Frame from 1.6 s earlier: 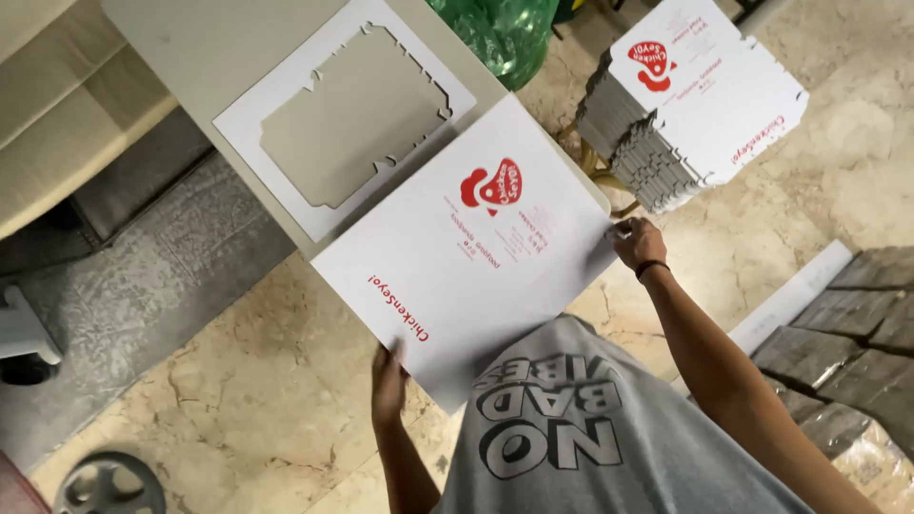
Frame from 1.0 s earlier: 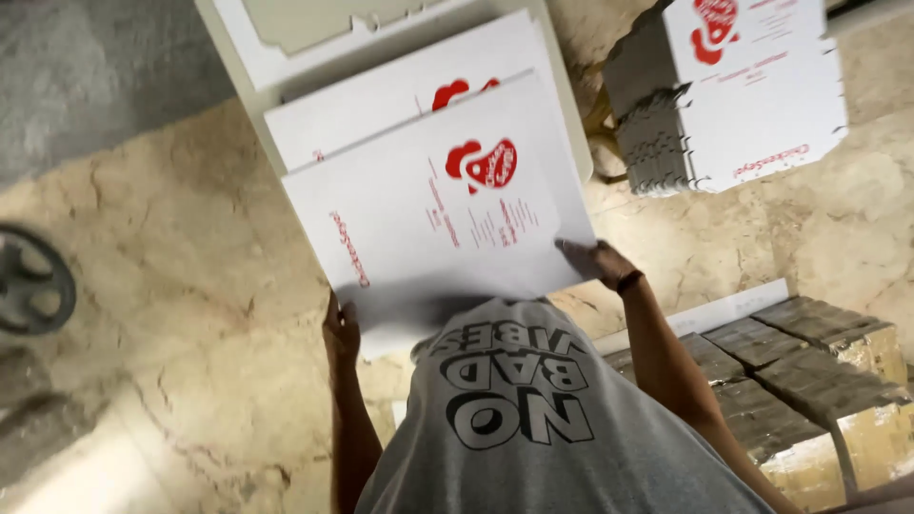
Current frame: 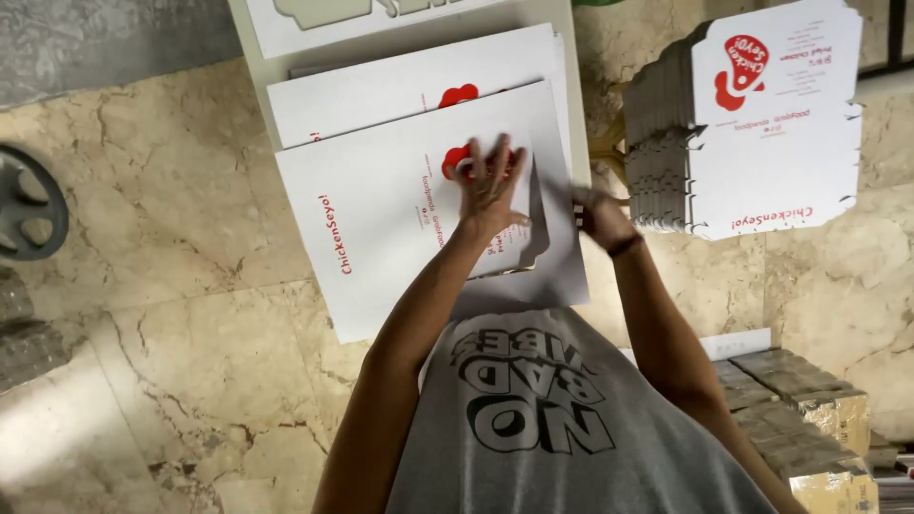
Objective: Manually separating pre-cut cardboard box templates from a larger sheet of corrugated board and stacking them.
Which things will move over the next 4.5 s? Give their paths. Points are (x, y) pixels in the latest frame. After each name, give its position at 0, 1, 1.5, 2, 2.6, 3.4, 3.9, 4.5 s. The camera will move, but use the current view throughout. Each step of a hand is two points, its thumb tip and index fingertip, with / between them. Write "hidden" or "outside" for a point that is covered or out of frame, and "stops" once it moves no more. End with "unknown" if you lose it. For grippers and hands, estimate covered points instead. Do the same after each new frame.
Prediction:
printed cardboard box template: (426, 207) (451, 187) (433, 174) (443, 172) (429, 183) (427, 171) (419, 175) (446, 182)
white cardboard offcut frame: (426, 207) (451, 187) (433, 174) (443, 172) (429, 183) (422, 176) (413, 182) (456, 187)
left hand: (524, 220)/(523, 150) (492, 147)/(497, 125) (491, 188)/(494, 135) (416, 146)/(472, 125) (465, 214)/(505, 190) (471, 249)/(503, 209) (477, 229)/(501, 207) (390, 254)/(433, 246)
right hand: (561, 184)/(552, 187) (512, 104)/(544, 111) unknown

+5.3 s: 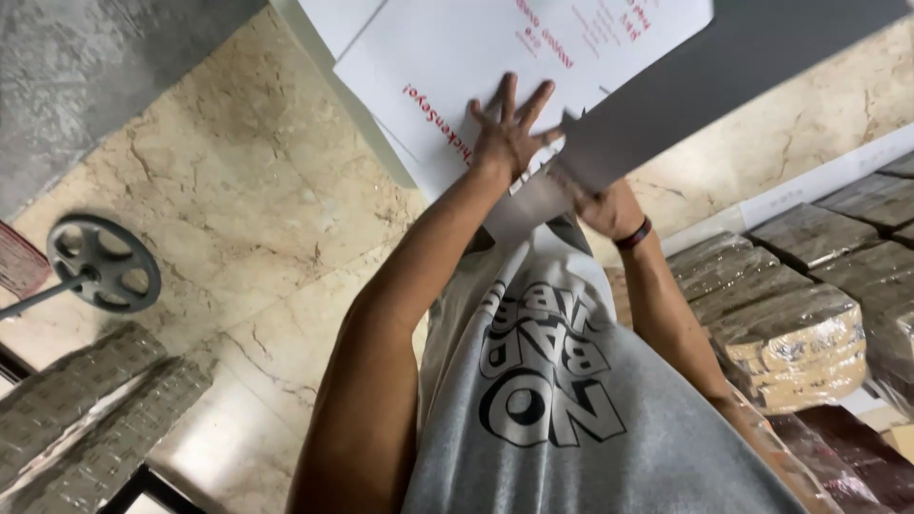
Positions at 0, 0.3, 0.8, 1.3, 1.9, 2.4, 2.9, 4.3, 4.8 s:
printed cardboard box template: (536, 57) (530, 67) (528, 66) (534, 55) (535, 49) (553, 72) outside (525, 39) (524, 40)
white cardboard offcut frame: (550, 71) (542, 75) (540, 75) (542, 59) (545, 52) (563, 72) outside (518, 36) (512, 40)
left hand: (526, 149)/(558, 135) (495, 179)/(522, 127) (494, 192)/(518, 127) (472, 163)/(492, 68) (488, 104)/(481, 45) outside (428, 44)/(413, 35) (653, 75)/outside (669, 102)/(668, 5)
right hand: (563, 171)/(556, 163) (585, 154)/(573, 160) (510, 212)/(515, 202) (514, 208)/(542, 223) (535, 232)/(530, 215) (566, 196)/(571, 183) outside (685, 55)/(694, 68) (682, 97)/(657, 130)

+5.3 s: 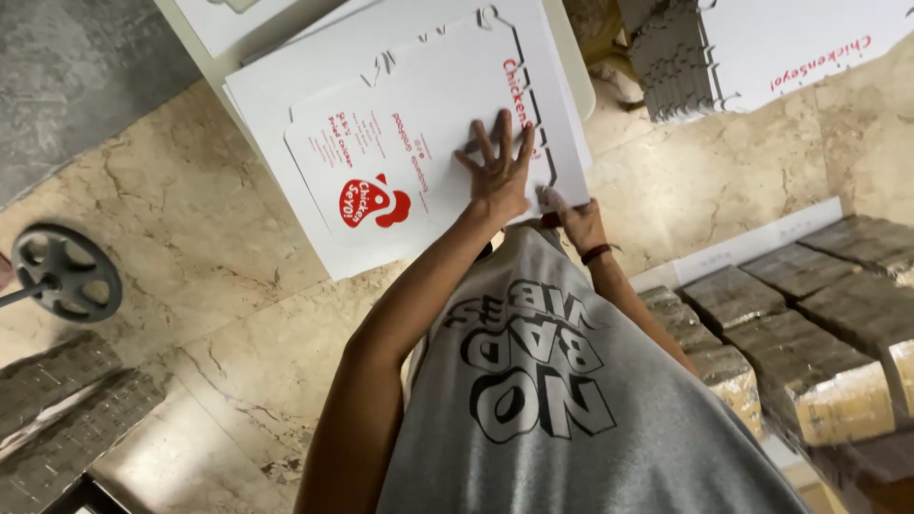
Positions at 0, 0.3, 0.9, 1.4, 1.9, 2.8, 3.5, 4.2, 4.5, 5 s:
left hand: (520, 199)/(528, 129) (519, 184)/(527, 117) (507, 176)/(525, 115) (493, 176)/(528, 117) (471, 193)/(509, 160) (440, 219)/(466, 160) (441, 218)/(473, 160) (448, 205)/(468, 156) (363, 223)/(314, 191) (361, 236)/(312, 239)
right hand: (538, 188)/(539, 206) (544, 181)/(542, 213) (531, 183)/(541, 204) (533, 194)/(532, 198) (495, 201)/(497, 218) (463, 213)/(462, 234) (454, 214)/(458, 243) (464, 219)/(452, 252) (511, 226)/(515, 233) (533, 120)/(564, 92)

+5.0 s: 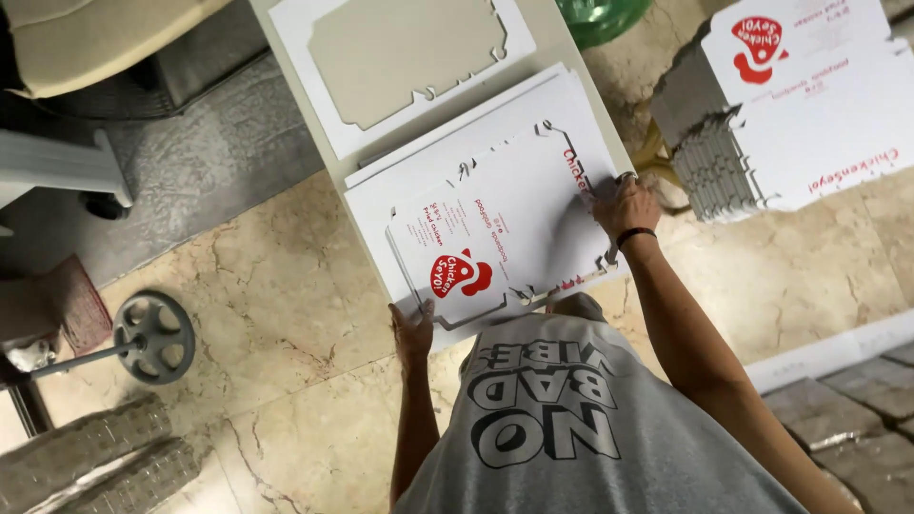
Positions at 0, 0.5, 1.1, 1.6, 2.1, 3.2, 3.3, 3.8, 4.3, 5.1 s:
white cardboard offcut frame: (488, 226) (494, 228) (407, 67) (400, 41) (401, 32) (398, 40) (394, 36) (395, 41) (404, 42) (406, 39)
left hand: (434, 300)/(390, 302) (413, 314)/(382, 310) (326, 174)/(287, 166) (350, 110)/(306, 105) (371, 145)/(378, 117) (376, 156)/(385, 117) (372, 152)/(379, 117) (371, 154)/(379, 123) (496, 80)/(502, 41) (512, 78)/(519, 59)
right hand: (592, 208)/(619, 187) (585, 187)/(606, 167) (525, 35)/(548, 7) (493, 4)/outside (493, 73)/(496, 72) (497, 32)/(502, 3) (507, 58)/(492, 35) (513, 62)/(511, 61) (545, 36)/(546, 48) (547, 14)/(560, 43)

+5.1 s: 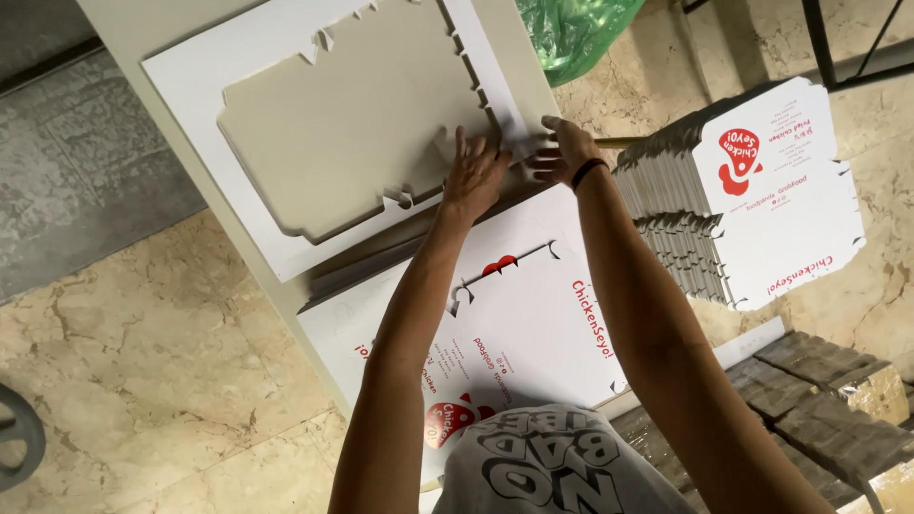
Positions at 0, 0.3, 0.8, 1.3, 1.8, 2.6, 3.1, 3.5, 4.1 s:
printed cardboard box template: (497, 360) (497, 360) (497, 360) (497, 360) (497, 363) (749, 264) (781, 194) (764, 191) (772, 193)
left hand: (494, 173)/(505, 156) (362, 202)/(330, 173) (290, 238)/(243, 234) (382, 416)/(329, 419) (441, 427)/(390, 420) (671, 212)/(670, 175) (735, 133)/(708, 96) (736, 135)/(705, 113) (761, 137)/(733, 89)
right hand: (544, 113)/(548, 135) (536, 138)/(538, 109) (516, 131)/(527, 109) (622, 292)/(622, 285) (597, 331)/(601, 302) (821, 343)/(819, 336) (839, 252)/(843, 266) (813, 134)/(818, 126) (835, 123)/(848, 114)

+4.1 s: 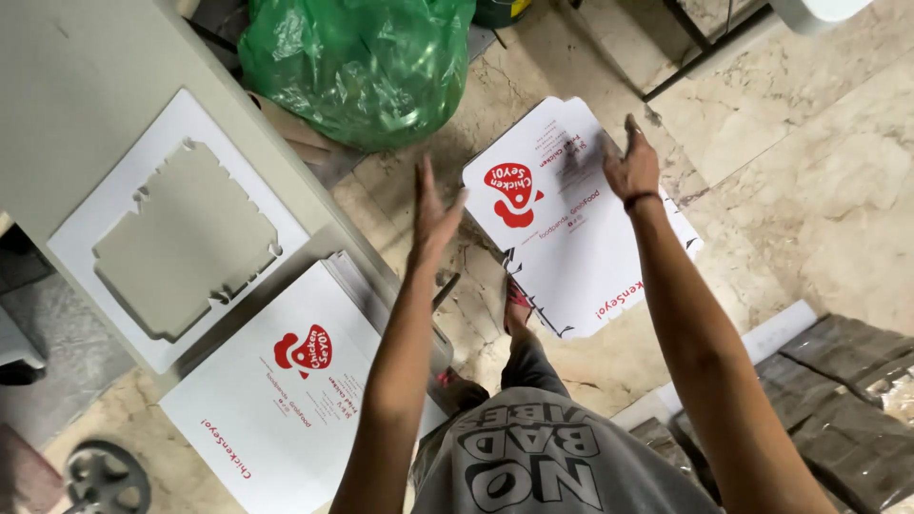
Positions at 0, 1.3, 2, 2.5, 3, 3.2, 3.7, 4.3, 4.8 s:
printed cardboard box template: (574, 217) (544, 252) stops
printed pre-cut cardboard sheet: (293, 393) (307, 405) (304, 403) (301, 410) (301, 405) (297, 404) (309, 418) (292, 445) (294, 435)
left hand: (466, 194)/(424, 159) (225, 401)/(191, 375) (217, 411)/(180, 390) (210, 413)/(176, 395) (195, 405)/(181, 384) (210, 384)/(205, 360) (229, 397)/(218, 368) outside (384, 425)/(329, 388)
right hand: (596, 140)/(627, 120) (442, 418)/(456, 390) (443, 414)/(459, 389) (434, 417)/(450, 392) (435, 417)/(448, 394) (439, 406)/(450, 388) (455, 423)/(462, 411) (384, 471)/(400, 455) (436, 431)/(448, 439)

